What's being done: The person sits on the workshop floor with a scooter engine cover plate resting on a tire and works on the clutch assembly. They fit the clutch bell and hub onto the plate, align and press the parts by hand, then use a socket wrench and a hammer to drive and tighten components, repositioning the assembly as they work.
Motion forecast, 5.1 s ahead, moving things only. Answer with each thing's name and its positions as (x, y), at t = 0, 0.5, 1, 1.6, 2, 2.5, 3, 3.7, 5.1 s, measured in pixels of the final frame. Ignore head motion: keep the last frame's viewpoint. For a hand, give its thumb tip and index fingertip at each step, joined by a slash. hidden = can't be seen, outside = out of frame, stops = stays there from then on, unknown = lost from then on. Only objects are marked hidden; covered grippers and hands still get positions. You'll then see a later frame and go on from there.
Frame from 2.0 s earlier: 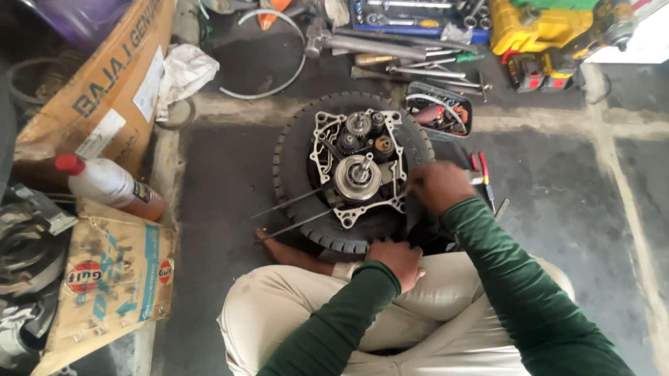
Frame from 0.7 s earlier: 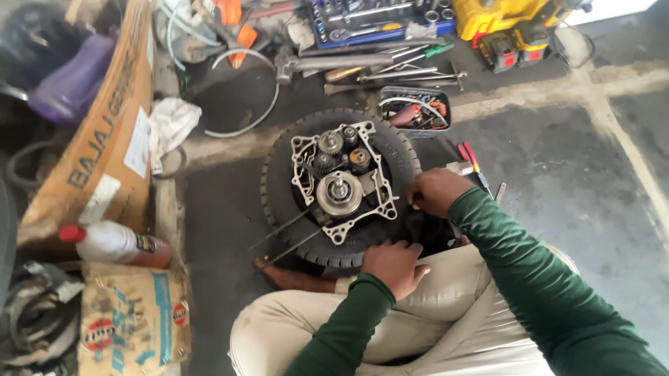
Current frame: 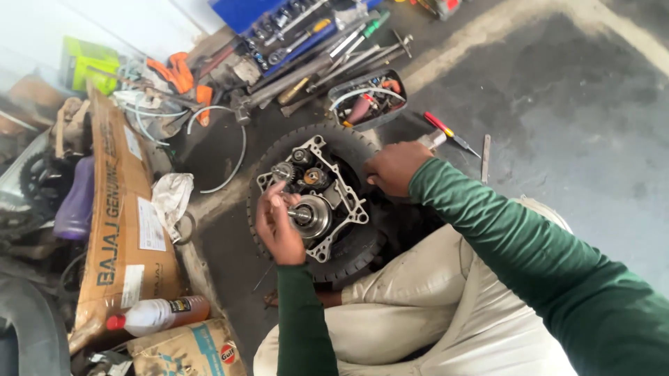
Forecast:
steel hammer with chrome handle: hidden hidden hidden hidden hidden hidden (433, 154) (420, 167) (290, 201)
left hand: (276, 200)/(281, 188) (284, 196)/(297, 218) (275, 217)/(295, 213) (278, 241)/(283, 209) (284, 240)/(289, 208) (295, 235)/(291, 213) (297, 224)/(291, 208) (305, 217)/(302, 207) (304, 222)/(298, 216)
right hand: (372, 182)/(369, 175) (374, 193)/(371, 178) (375, 198)/(370, 181) (379, 196)/(373, 179) (380, 198)/(374, 183) (385, 185)/(382, 180) (448, 186)/(446, 166) (440, 187)/(444, 175) (314, 214)/(305, 188)

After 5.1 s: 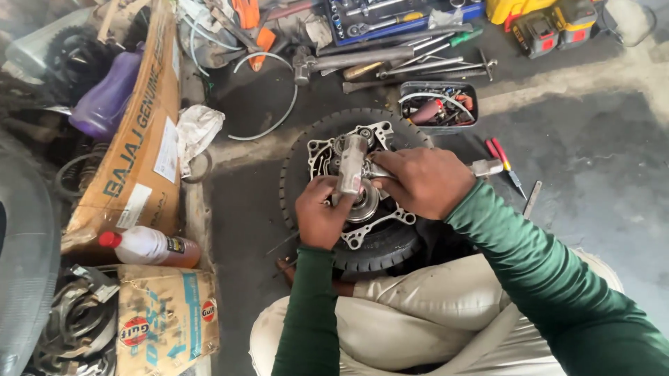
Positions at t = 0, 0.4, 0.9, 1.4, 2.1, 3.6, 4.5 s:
steel hammer with chrome handle: (355, 165) (353, 166) (353, 167) (350, 169) (347, 168) (341, 172) (331, 170)
left hand: (355, 192)/(349, 183) (347, 196)/(348, 186) (349, 196)/(348, 184) (343, 229)/(330, 218) (315, 242)/(310, 228) (356, 188)/(358, 190) (358, 189)/(352, 168)
right hand: (378, 186)/(375, 158) (375, 187)/(374, 159) (375, 187)/(373, 159) (373, 188)/(369, 159) (370, 189)/(369, 163) (367, 191)/(336, 152) (353, 192)/(327, 155)

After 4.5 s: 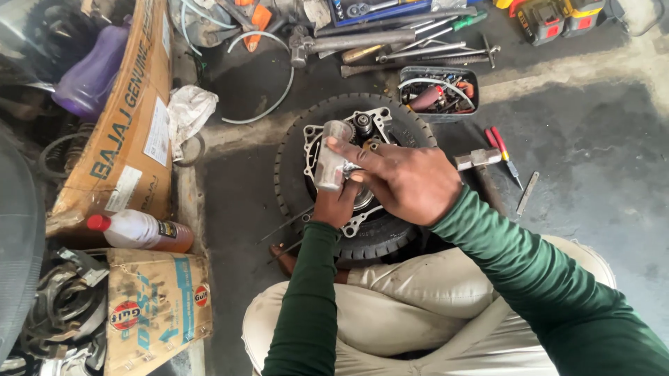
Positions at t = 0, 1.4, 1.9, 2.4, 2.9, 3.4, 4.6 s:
steel hammer with chrome handle: (336, 157) (344, 164) (342, 163) (336, 159) (343, 157) (349, 149) (343, 149)
left hand: (357, 177)/(351, 156) (358, 182)/(353, 165) (360, 179)/(354, 160) (357, 182)/(354, 162) (360, 179)/(356, 163) (361, 175)/(362, 181) (360, 175)/(362, 175)
right hand: (357, 180)/(331, 141) (363, 185)/(336, 148) (361, 184)/(337, 146) (361, 183)/(332, 147) (370, 179)/(342, 142) (370, 171)/(344, 135) (366, 172)/(342, 135)

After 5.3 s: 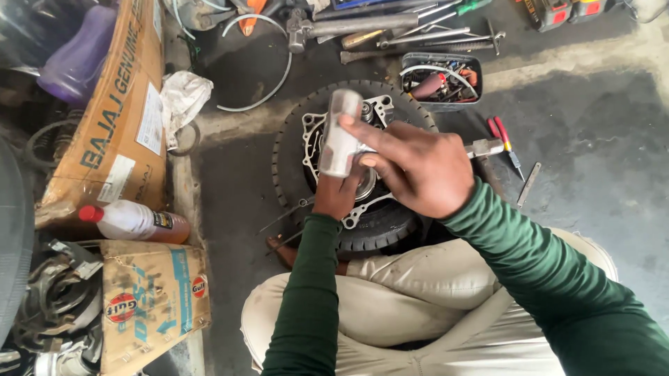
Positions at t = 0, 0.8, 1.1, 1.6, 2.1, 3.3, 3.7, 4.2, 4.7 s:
steel hammer with chrome handle: (343, 134) (348, 151) (350, 134) (347, 145) (344, 146) (518, 138) (509, 131) (504, 128) (503, 129)
left hand: (359, 164)/(357, 150) (363, 170)/(361, 151) (364, 160)/(366, 153) (361, 165)/(361, 155) (363, 167)/(363, 159) (382, 162)/(380, 161) (343, 194)/(323, 181) (339, 199)/(322, 191) (331, 194)/(324, 190)
right hand: (367, 163)/(347, 122) (370, 170)/(348, 131) (369, 161)/(351, 118) (371, 166)/(348, 127) (366, 167)/(345, 130) (507, 144)/(518, 118) (500, 143)/(516, 122) (498, 147)/(511, 123) (502, 152)/(503, 134)

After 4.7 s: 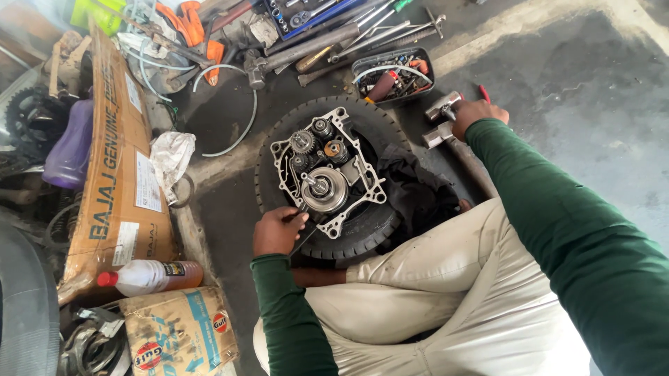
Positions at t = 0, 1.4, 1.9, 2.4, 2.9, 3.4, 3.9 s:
steel hammer with chrome handle: (445, 108) hidden hidden (462, 96) stops
right hand: (459, 127)/(456, 110) (403, 117)/(413, 106) (396, 118)/(407, 109) (392, 137)/(404, 117) (404, 133)/(411, 115) (404, 134)/(410, 116) (402, 136)/(408, 120)

